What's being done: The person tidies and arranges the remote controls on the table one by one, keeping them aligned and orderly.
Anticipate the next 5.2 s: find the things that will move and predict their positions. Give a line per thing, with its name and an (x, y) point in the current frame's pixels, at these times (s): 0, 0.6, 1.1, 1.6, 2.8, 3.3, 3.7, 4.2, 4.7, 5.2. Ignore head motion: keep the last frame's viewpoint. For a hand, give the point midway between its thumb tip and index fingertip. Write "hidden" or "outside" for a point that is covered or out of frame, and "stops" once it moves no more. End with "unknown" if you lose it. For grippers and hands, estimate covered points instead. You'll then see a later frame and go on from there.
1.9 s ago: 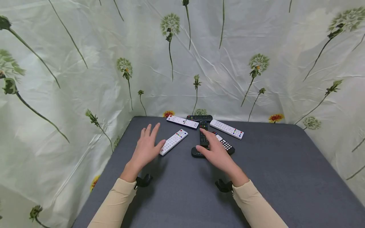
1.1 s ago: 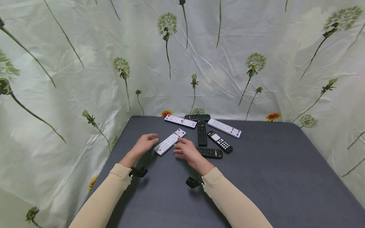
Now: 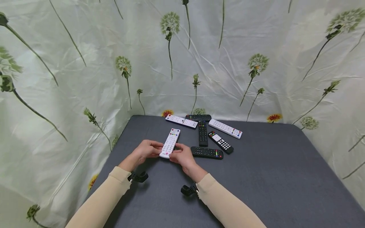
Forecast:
white remote control with pink logo: (170, 142) (167, 145) (158, 154) (152, 165) (154, 167) (153, 167) (154, 167) (161, 162) stops
left hand: (161, 149) (157, 145) (151, 140) (147, 144) (148, 148) (148, 149) (148, 148) (153, 139) (174, 140) (189, 146)
right hand: (170, 150) (167, 153) (159, 162) (152, 173) (150, 175) (150, 175) (150, 174) (163, 159) (192, 144) (212, 143)

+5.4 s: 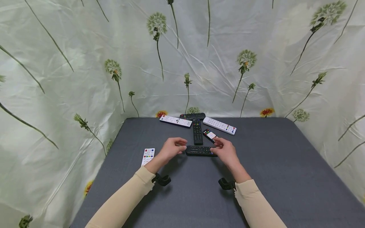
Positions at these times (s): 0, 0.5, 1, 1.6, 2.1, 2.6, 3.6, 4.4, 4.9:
rounded black remote control: (201, 151) (200, 151) (200, 151) (200, 150) (197, 146) (190, 149) (166, 162) (160, 166) (159, 166)
left hand: (185, 145) (186, 147) (186, 149) (185, 150) (184, 150) (181, 151) (164, 149) (160, 143) (160, 144)
right hand: (211, 144) (214, 149) (215, 150) (215, 146) (209, 141) (200, 143) (171, 152) (164, 155) (163, 156)

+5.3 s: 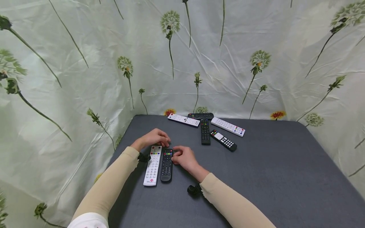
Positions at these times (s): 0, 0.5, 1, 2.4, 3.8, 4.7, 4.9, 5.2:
long rectangular black remote control: (205, 132) (205, 132) (205, 132) (205, 132) (207, 135) (195, 137) (191, 140) (186, 145)
left hand: (167, 141) (165, 141) (166, 139) (197, 135) (200, 141) (188, 125) (184, 124) (181, 127)
right hand: (170, 154) (169, 154) (174, 151) (207, 137) (208, 141) (198, 146) (194, 149) (189, 155)

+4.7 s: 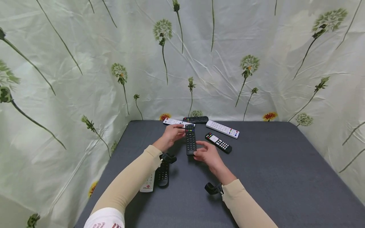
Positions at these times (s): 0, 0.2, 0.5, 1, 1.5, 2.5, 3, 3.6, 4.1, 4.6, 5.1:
long rectangular black remote control: (190, 139) (187, 143) (182, 148) (177, 156) (176, 162) (176, 166) stops
left hand: (183, 128) (179, 127) (177, 130) (172, 138) (170, 143) (170, 149) (170, 149) (169, 143) (164, 123) (161, 115) (162, 114)
right hand: (193, 149) (190, 152) (185, 157) (180, 166) (178, 171) (177, 174) (177, 174) (181, 160) (188, 130) (192, 120) (190, 122)

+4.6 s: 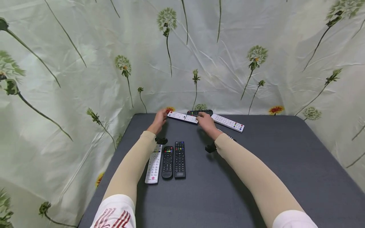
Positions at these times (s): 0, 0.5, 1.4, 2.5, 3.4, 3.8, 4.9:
white remote control with dark sides: (183, 117) (183, 117) (184, 119) (187, 124) (195, 140) (196, 150) (193, 157)
left hand: (165, 109) (166, 108) (167, 113) (172, 114) (187, 122) (191, 128) (188, 135)
right hand: (196, 114) (194, 116) (196, 121) (195, 132) (199, 153) (198, 164) (195, 165)

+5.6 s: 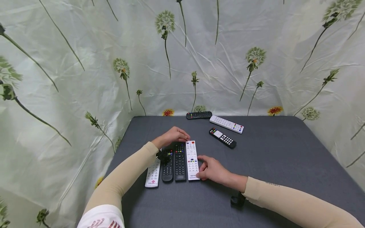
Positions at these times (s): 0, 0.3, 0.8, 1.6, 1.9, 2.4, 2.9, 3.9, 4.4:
left hand: (187, 138) (187, 138) (188, 129) (206, 118) (208, 118) (208, 122) (209, 123) stops
right hand: (194, 168) (195, 168) (198, 162) (222, 137) (232, 135) (235, 139) (232, 142) (230, 145) (231, 145)

